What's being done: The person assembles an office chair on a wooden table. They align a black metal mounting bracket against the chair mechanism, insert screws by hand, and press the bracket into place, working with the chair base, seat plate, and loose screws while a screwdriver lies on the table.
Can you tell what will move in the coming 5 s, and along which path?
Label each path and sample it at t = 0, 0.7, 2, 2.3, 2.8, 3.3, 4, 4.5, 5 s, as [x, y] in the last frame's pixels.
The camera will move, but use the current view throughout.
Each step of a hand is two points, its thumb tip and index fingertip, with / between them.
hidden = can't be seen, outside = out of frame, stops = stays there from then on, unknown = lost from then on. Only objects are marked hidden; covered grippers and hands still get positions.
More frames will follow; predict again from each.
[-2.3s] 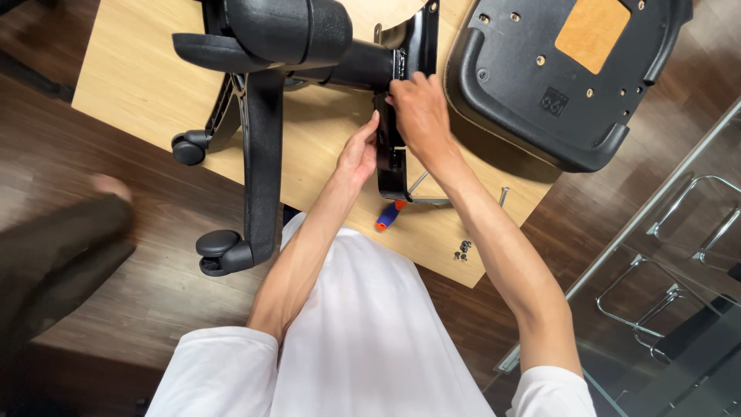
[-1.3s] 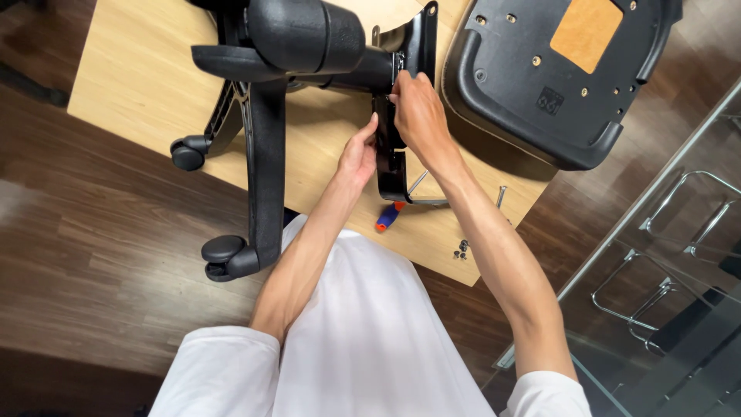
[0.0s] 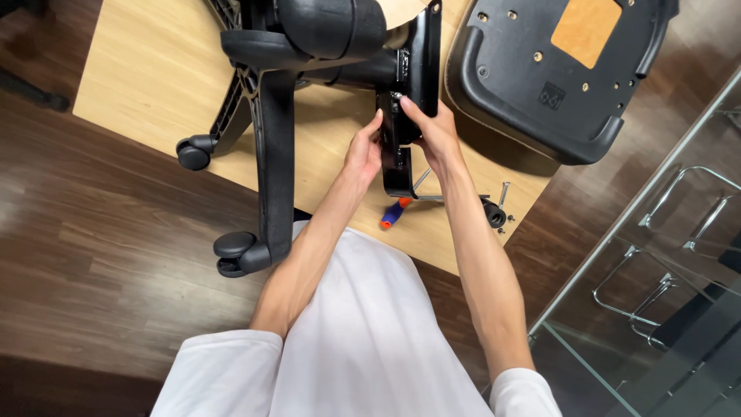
black chair base with seat mechanism: [330, 67] [323, 64] [304, 58] [287, 53] [294, 52] [280, 64] [195, 95] [201, 26] outside
black L-shaped metal bracket: [399, 185] [399, 192] [423, 190] [435, 191] [476, 199] [500, 213] [470, 231] [399, 196] [395, 186]
left hand: [378, 114]/[391, 118] [376, 114]/[388, 118] [390, 96]/[407, 108] [390, 92]/[412, 96] [418, 77]/[442, 100] [427, 77]/[470, 91] [324, 76]/[437, 43] [320, 78]/[371, 68] [294, 41]/[359, 36]
right hand: [402, 107]/[407, 100] [447, 206]/[425, 207] [461, 185]/[458, 192] [477, 183]/[491, 175] [530, 191]/[555, 177] [572, 207]/[616, 191] [564, 219]/[639, 198] [477, 184]/[544, 178] [490, 170]/[548, 162]

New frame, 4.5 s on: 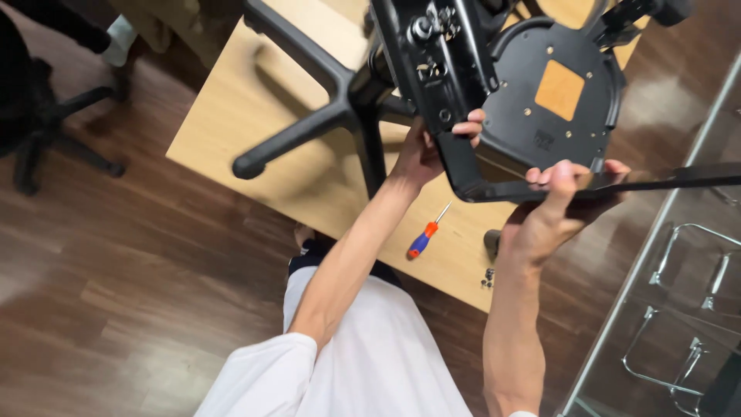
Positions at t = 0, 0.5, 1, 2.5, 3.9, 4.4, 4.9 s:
black chair base with seat mechanism: [376, 81] [360, 64] [355, 66] [399, 94] [380, 90] [378, 83] [372, 78]
black L-shaped metal bracket: [498, 191] [498, 181] [477, 178] [489, 207] [488, 225] [487, 225] [482, 225]
left hand: [441, 116]/[473, 113] [428, 94]/[467, 94] [410, 107]/[429, 100] [398, 81]/[403, 80] [387, 124]/[383, 124] [372, 104]/[384, 104] [398, 112]/[403, 108]
right hand: [566, 168]/[605, 165] [578, 155]/[611, 150] [550, 153]/[582, 149] [506, 201]/[555, 189] [483, 221]/[533, 218] [475, 215]/[530, 211] [468, 212]/[521, 211]

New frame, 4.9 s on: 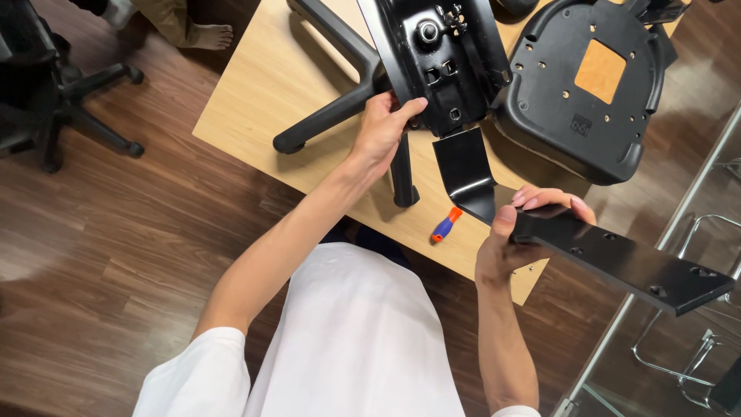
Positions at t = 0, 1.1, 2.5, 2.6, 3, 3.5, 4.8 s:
black chair base with seat mechanism: [399, 64] [423, 72] [427, 73] [421, 73] [422, 79] [422, 81] [437, 89]
black L-shaped metal bracket: [521, 218] [538, 233] [462, 224] [451, 220] [433, 209] [428, 208] [441, 179]
left hand: [424, 101]/[428, 97] [421, 116]/[414, 135] [410, 106]/[410, 104] [407, 108]/[405, 106] [408, 104]/[408, 109] [406, 106]/[406, 113] [406, 107]/[396, 90]
right hand: [506, 204]/[564, 202] [503, 234]/[572, 223] [428, 234]/[482, 225] [420, 237]/[470, 221] [439, 216]/[445, 210] [448, 230]/[440, 209] [417, 174]/[423, 165]

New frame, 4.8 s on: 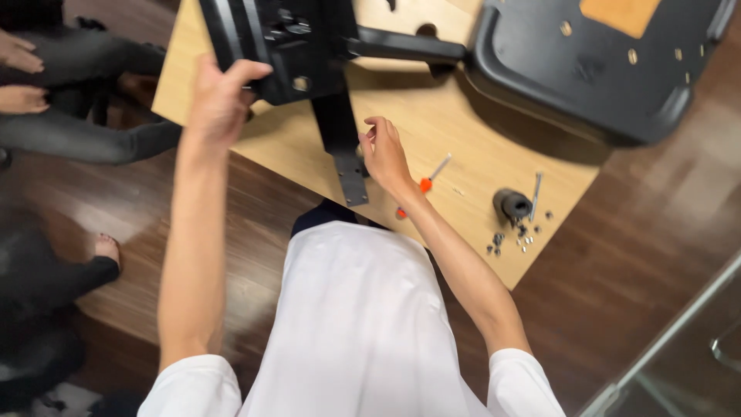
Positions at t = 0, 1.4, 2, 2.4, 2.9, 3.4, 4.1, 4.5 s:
black chair base with seat mechanism: [307, 35] [273, 41] [255, 26] [252, 28] [223, 33] [253, 65] [310, 64] [317, 46]
black L-shaped metal bracket: [343, 145] [294, 143] [275, 133] [251, 129] [187, 134] [194, 157] [220, 119] [223, 77]
left hand: [265, 66]/[253, 47] [179, 35]/[172, 31] [153, 20]/[157, 15] [145, 5]/[153, 2] [167, 2]/[187, 7] [198, 24]/[215, 36] outside/[268, 6] outside
right hand: [362, 137]/[369, 125] [372, 105]/[374, 96] [317, 53]/[317, 49] [323, 51]/[324, 50] [313, 50]/[322, 53] [334, 100]/[342, 103] [346, 112]/[352, 114] [340, 97]/[349, 99]

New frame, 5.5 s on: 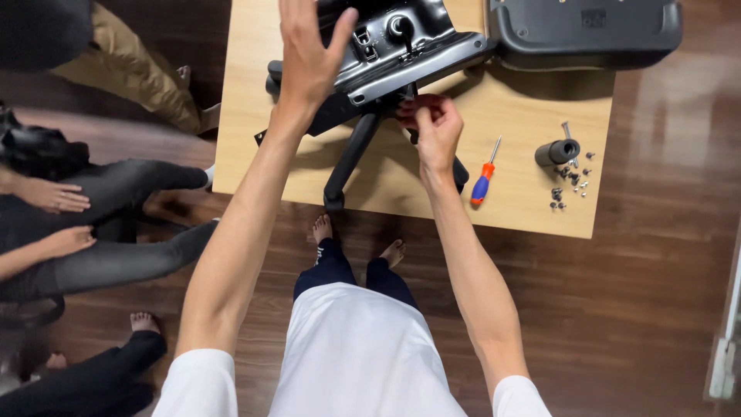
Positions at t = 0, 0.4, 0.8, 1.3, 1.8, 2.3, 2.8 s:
black L-shaped metal bracket: [322, 118] [287, 129] [284, 135] [319, 111] [330, 116] stops
left hand: [353, 12]/outside [391, 58]/[388, 27] [388, 61]/[386, 32] [330, 30]/outside [329, 41]/[325, 17] [328, 39]/[326, 20] [328, 39]/[319, 14]
right hand: [420, 104]/[417, 98] [429, 104]/[431, 97] [446, 110]/[442, 105] [397, 118]/[394, 113] [385, 118]/[380, 111] [385, 128]/[387, 118] [391, 120]/[394, 112]

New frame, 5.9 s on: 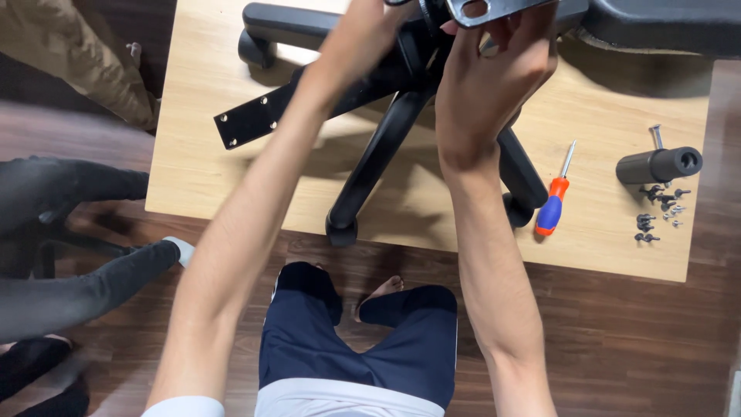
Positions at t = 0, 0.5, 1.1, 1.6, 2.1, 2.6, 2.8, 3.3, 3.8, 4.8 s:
black chair base with seat mechanism: [411, 64] [423, 65] [421, 71] [424, 73] [420, 71] [433, 72] [426, 72] [440, 69] [448, 68] [502, 14]
black L-shaped metal bracket: hidden [294, 103] [288, 107] [279, 106] [269, 108] [263, 110] [265, 111] [251, 105] [260, 106] [309, 120]
right hand: outside [465, 6]/[485, 3] [455, 8]/[481, 5] [485, 9]/[505, 5] [479, 4]/outside [483, 4]/[487, 4] outside/[484, 11] [514, 17]/[505, 13] outside outside

